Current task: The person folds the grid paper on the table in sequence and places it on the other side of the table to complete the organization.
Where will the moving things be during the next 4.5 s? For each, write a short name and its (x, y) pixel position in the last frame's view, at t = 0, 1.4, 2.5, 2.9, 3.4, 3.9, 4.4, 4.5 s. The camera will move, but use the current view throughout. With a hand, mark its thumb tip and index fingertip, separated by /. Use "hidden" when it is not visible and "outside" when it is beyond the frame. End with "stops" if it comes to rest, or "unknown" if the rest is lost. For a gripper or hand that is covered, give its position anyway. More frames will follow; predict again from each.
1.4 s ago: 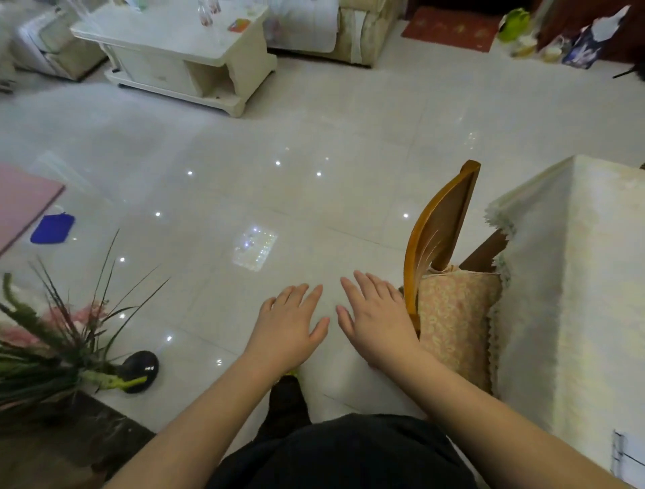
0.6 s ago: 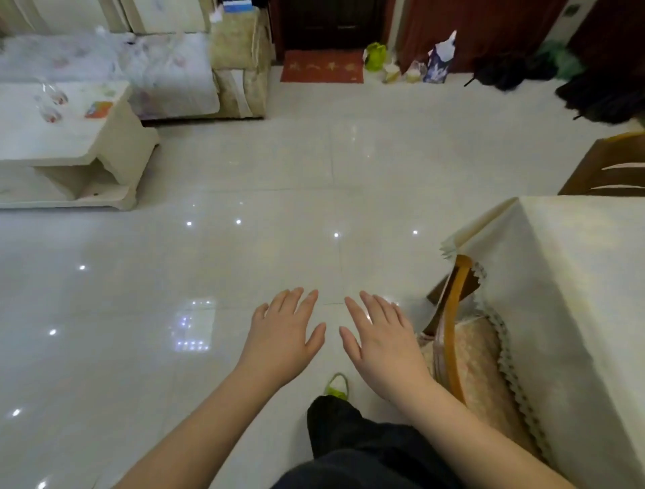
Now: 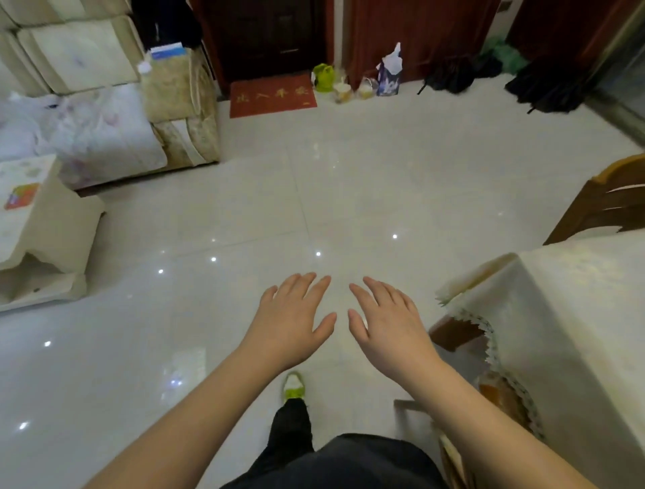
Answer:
left hand: (334, 312)/(328, 270) (529, 36)/(534, 37) outside outside outside outside outside outside
right hand: (350, 308)/(352, 278) (540, 53)/(552, 49) outside outside outside outside outside outside

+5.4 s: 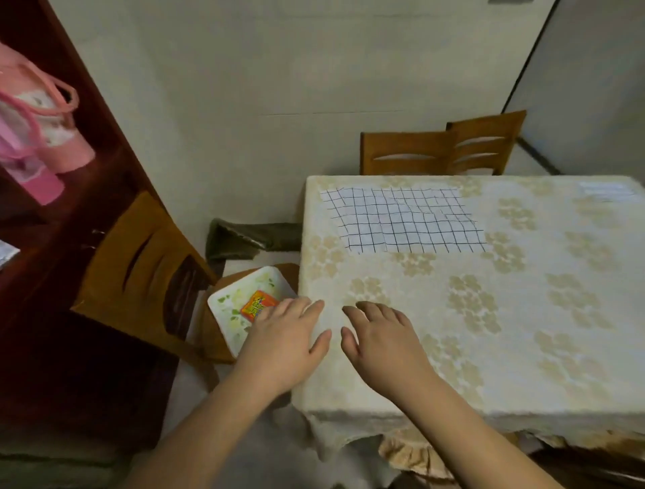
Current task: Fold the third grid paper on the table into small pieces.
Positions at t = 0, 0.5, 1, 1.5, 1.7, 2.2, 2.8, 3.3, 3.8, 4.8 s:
white rectangular sheet with black grid: (408, 219) (408, 219) (408, 219) (408, 219) (407, 210) (404, 221) (399, 271) (397, 317) (403, 316) (404, 324)
left hand: (332, 325)/(326, 290) (340, 257)/(346, 246) (370, 243)/(367, 241) (391, 260)/(389, 251) (393, 261)/(390, 247) (395, 277)/(390, 267) (362, 327)/(366, 312) (337, 372)/(352, 350) (364, 361)/(365, 359) (371, 312)/(372, 308)
right hand: (347, 330)/(352, 322) (357, 268)/(367, 267) (388, 255)/(394, 257) (403, 262)/(408, 266) (403, 265)/(407, 269) (415, 278)/(423, 251) (415, 326)/(411, 323) (396, 386)/(393, 374) (400, 365)/(406, 354) (432, 341)/(434, 335)

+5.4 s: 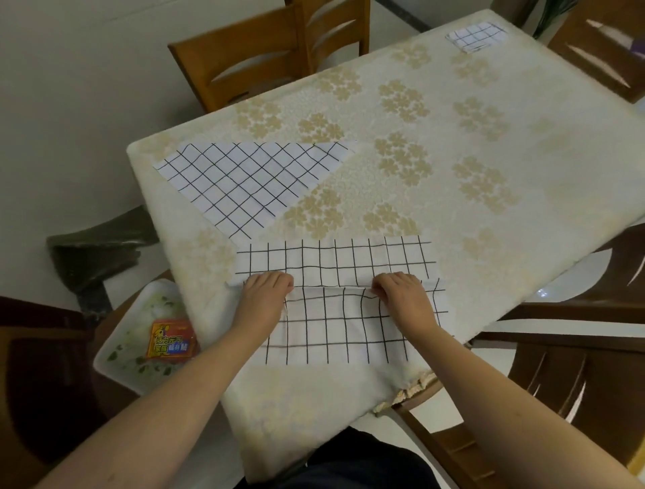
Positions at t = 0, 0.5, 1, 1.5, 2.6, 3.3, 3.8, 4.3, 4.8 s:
white rectangular sheet with black grid: (338, 292) (330, 265) (300, 287) (294, 324) (298, 317) (299, 312) (326, 295) (339, 298) (334, 305)
left hand: (282, 295)/(287, 291) (269, 248)/(265, 245) (208, 301)/(230, 288) (222, 361)/(242, 335) (293, 373)/(292, 353) (284, 374)/(286, 359) (298, 316)/(287, 316) (310, 312)/(295, 306) (291, 308)/(292, 299)
right hand: (375, 290)/(378, 290) (386, 250)/(390, 250) (375, 332)/(365, 316) (352, 376)/(339, 357) (317, 278)/(312, 264) (306, 275)/(316, 271) (345, 264)/(354, 266) (364, 277)/(366, 276) (362, 282)/(358, 287)

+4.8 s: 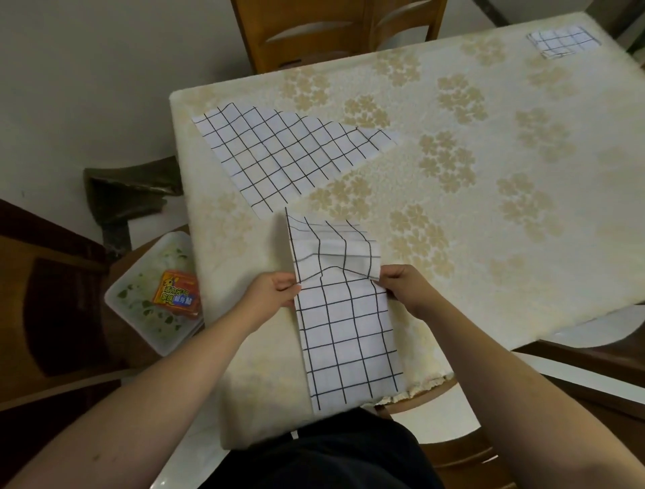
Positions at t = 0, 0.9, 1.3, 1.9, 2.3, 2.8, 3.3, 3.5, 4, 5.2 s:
white rectangular sheet with black grid: (341, 297) (343, 332) (339, 321) (316, 324) (312, 323) (311, 307) (306, 320) (306, 316) (294, 335) (290, 337)
left hand: (297, 290)/(300, 282) (302, 273)/(307, 271) (299, 279)/(293, 278) (272, 279)/(274, 272) (282, 312)/(288, 299) (271, 291)/(270, 270) (269, 291)/(273, 281) (261, 290)/(272, 283) (241, 290)/(262, 286) (249, 316)/(258, 300)
right hand: (374, 281)/(368, 286) (361, 268)/(362, 263) (362, 255)/(363, 247) (346, 303)/(353, 306) (347, 308)/(349, 316) (353, 303)/(355, 307) (352, 312)/(364, 306) (352, 320)/(368, 296) (342, 327)/(346, 317) (331, 330)/(332, 320)

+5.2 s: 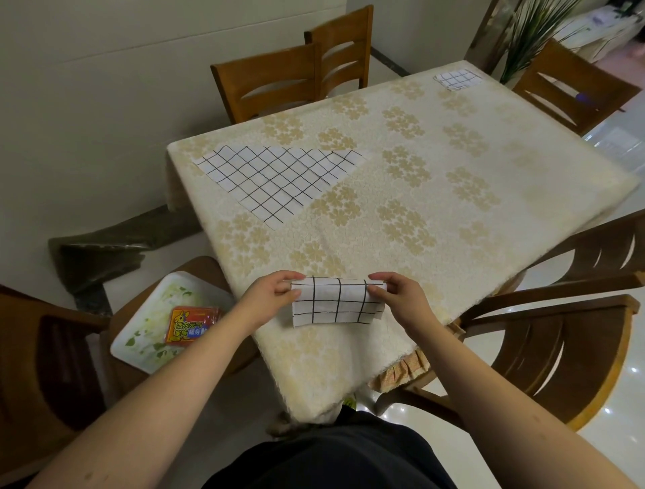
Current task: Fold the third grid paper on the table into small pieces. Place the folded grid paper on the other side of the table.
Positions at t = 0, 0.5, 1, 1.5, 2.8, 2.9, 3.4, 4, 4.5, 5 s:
white rectangular sheet with black grid: (338, 300) (337, 295) (349, 297) (351, 295) (350, 309) (357, 318) (444, 384) outside outside outside
left hand: (301, 291)/(305, 277) (300, 287)/(299, 281) (309, 272)/(307, 270) (321, 302)/(313, 282) (309, 295)/(310, 290) (315, 292)/(318, 293) (407, 347)/(407, 338) outside outside outside
right hand: (368, 287)/(367, 279) (371, 291)/(371, 287) (382, 276)/(382, 283) (372, 291)/(382, 273) (383, 315)/(383, 310) (392, 325)/(391, 322) (497, 410)/(498, 405) outside outside outside

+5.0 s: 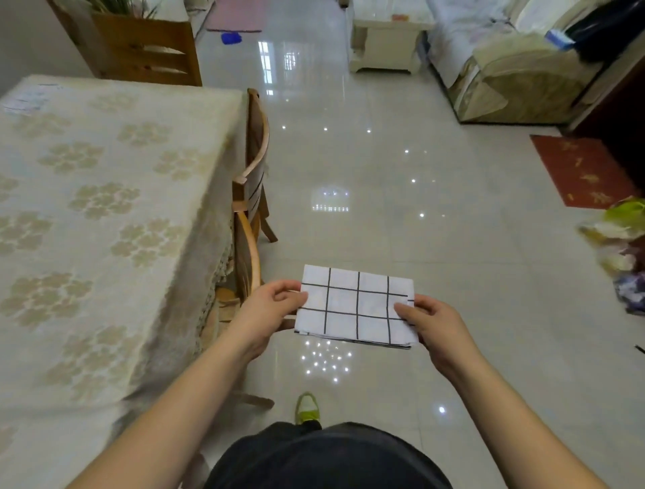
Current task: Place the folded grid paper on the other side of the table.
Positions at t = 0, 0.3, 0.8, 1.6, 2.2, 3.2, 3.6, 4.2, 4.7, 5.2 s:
white rectangular sheet with black grid: (356, 305) (353, 258) (381, 159) (324, 81) (328, 42) (268, 0) outside outside outside outside
left hand: (307, 295)/(307, 288) (309, 248)/(311, 247) (344, 150)/(346, 151) (296, 80)/(299, 81) (306, 41)/(309, 41) (250, 3)/(252, 4) outside outside outside outside
right hand: (396, 308)/(393, 301) (393, 255)/(388, 252) (415, 157)/(411, 157) (348, 72)/(343, 74) (348, 39)/(344, 38) outside outside outside outside outside

